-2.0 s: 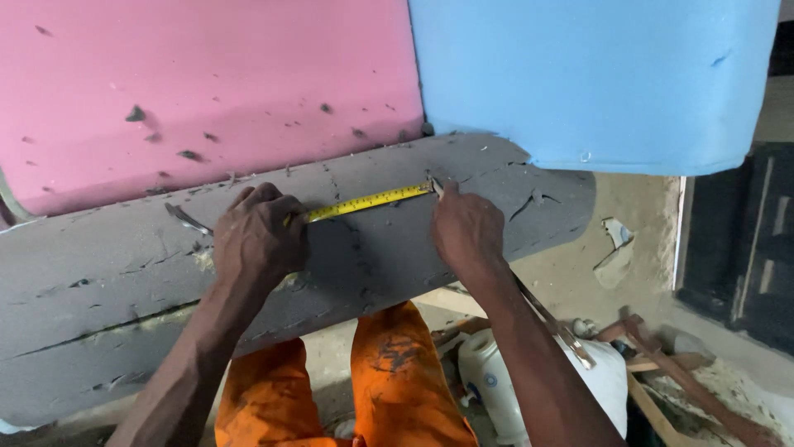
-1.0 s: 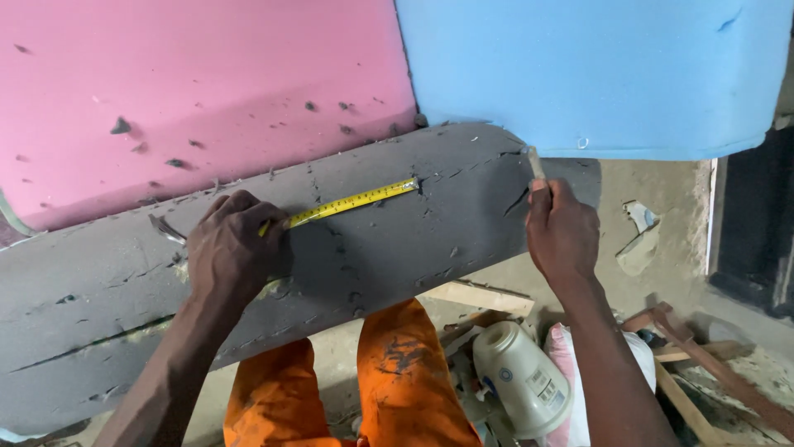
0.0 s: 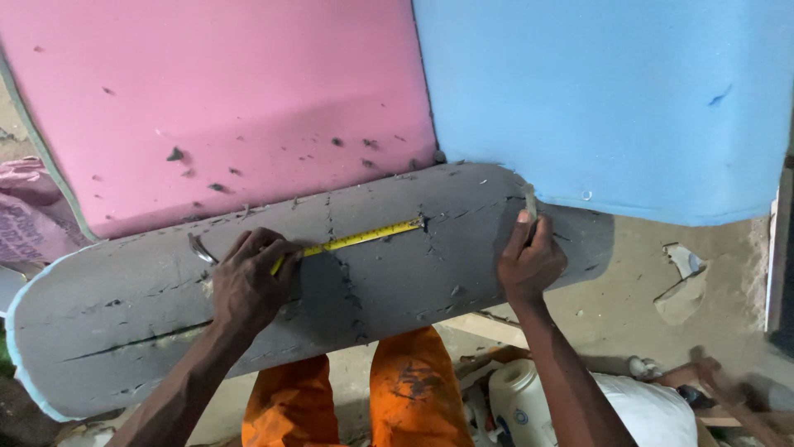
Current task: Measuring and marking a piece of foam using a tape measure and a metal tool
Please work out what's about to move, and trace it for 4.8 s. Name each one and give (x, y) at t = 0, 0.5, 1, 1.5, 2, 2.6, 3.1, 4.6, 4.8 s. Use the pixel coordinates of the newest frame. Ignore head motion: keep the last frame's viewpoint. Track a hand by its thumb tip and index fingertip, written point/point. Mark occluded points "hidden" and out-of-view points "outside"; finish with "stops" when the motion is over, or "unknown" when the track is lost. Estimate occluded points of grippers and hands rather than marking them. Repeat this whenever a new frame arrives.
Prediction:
yellow tape measure: (342, 242) (342, 239) (409, 222) (433, 216) stops
long thin metal blade: (531, 206) (535, 208) (532, 205) (533, 206) (533, 204) (530, 203) (530, 203) (650, 324) (636, 286)
left hand: (299, 254)/(295, 251) (297, 253)/(294, 249) (367, 233)/(363, 232) (395, 219)/(388, 220) stops
right hand: (525, 217)/(523, 231) (529, 221)/(521, 235) (530, 220)/(522, 232) (531, 219)/(524, 225) (535, 220)/(524, 224) (529, 218)/(520, 232) (528, 218)/(522, 228) (556, 253)/(545, 241) (541, 212)/(535, 202)

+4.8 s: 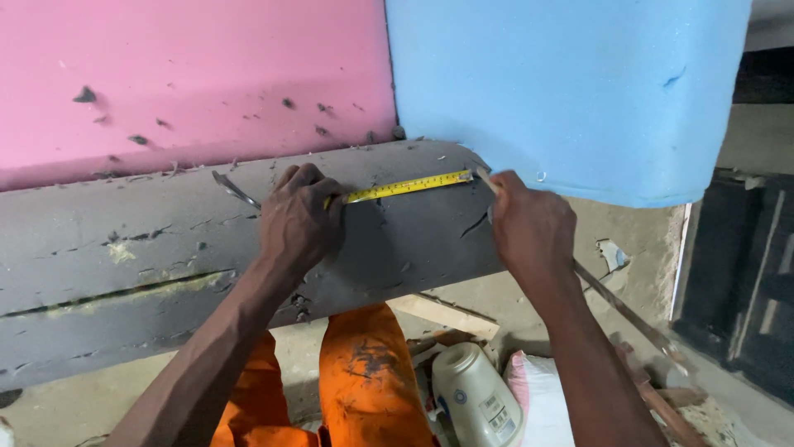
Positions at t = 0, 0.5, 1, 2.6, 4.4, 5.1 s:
yellow tape measure: (388, 189) (387, 189) (380, 191) (176, 230) (187, 222) (173, 228)
long thin metal blade: (581, 272) (600, 312) (595, 321) (187, 399) hidden (178, 315)
left hand: (348, 195)/(340, 196) (345, 196)/(339, 196) (338, 193)/(333, 196) (119, 226)/(129, 233) (127, 233)/(126, 230) (114, 234)/(121, 226)
right hand: (498, 196)/(493, 185) (510, 232)/(504, 222) (502, 239)/(494, 227) (169, 293)/(175, 254) unknown

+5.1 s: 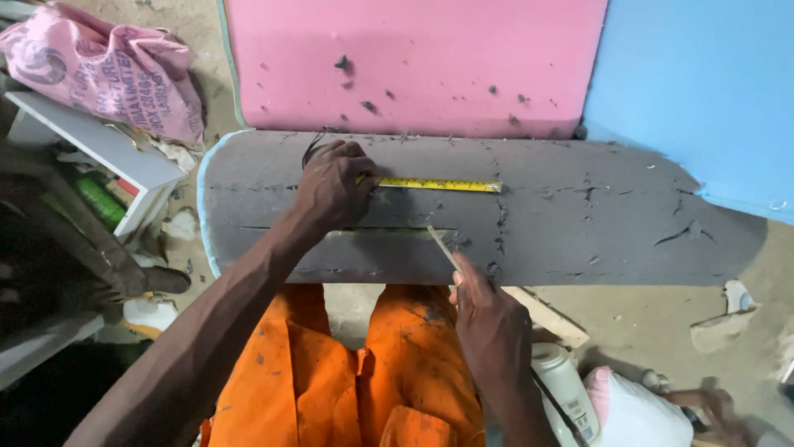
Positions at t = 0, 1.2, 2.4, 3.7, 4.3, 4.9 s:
yellow tape measure: (419, 184) (415, 170) (280, 160) (330, 180) (260, 150) (198, 144)
long thin metal blade: (449, 255) (448, 327) (465, 287) (332, 329) (337, 308) (336, 289)
left hand: (380, 180)/(379, 175) (377, 171)/(374, 174) (230, 162)/(234, 167) (288, 178)/(293, 182) (215, 162)/(218, 166) (151, 166)/(153, 166)
right hand: (460, 283)/(457, 253) (404, 227)/(401, 195) (410, 199)/(402, 173) (310, 223)/(311, 189) (306, 213)/(307, 187) (303, 207)/(305, 180)

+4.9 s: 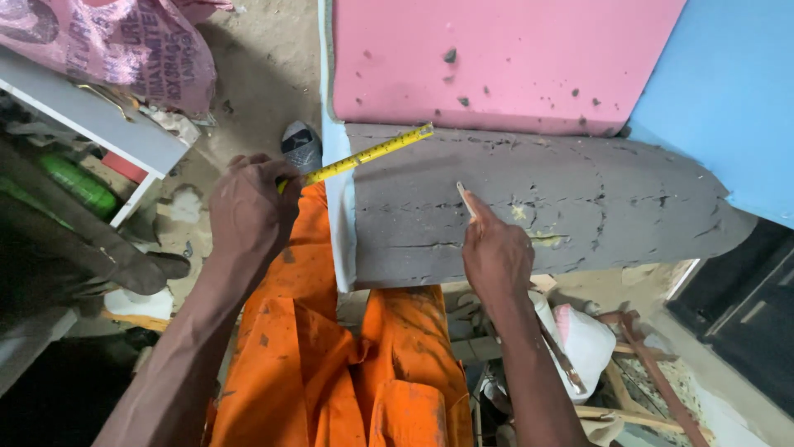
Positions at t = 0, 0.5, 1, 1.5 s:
yellow tape measure: (351, 161) (342, 172) (370, 205) (390, 212)
long thin metal blade: (536, 310) (537, 310) (480, 267) (482, 213)
left hand: (300, 187)/(300, 186) (287, 194)/(290, 192) (309, 201)/(317, 211) (327, 210)/(323, 226)
right hand: (475, 230)/(466, 200) (481, 230)/(471, 200) (477, 280)/(478, 245) (469, 220)/(480, 209)

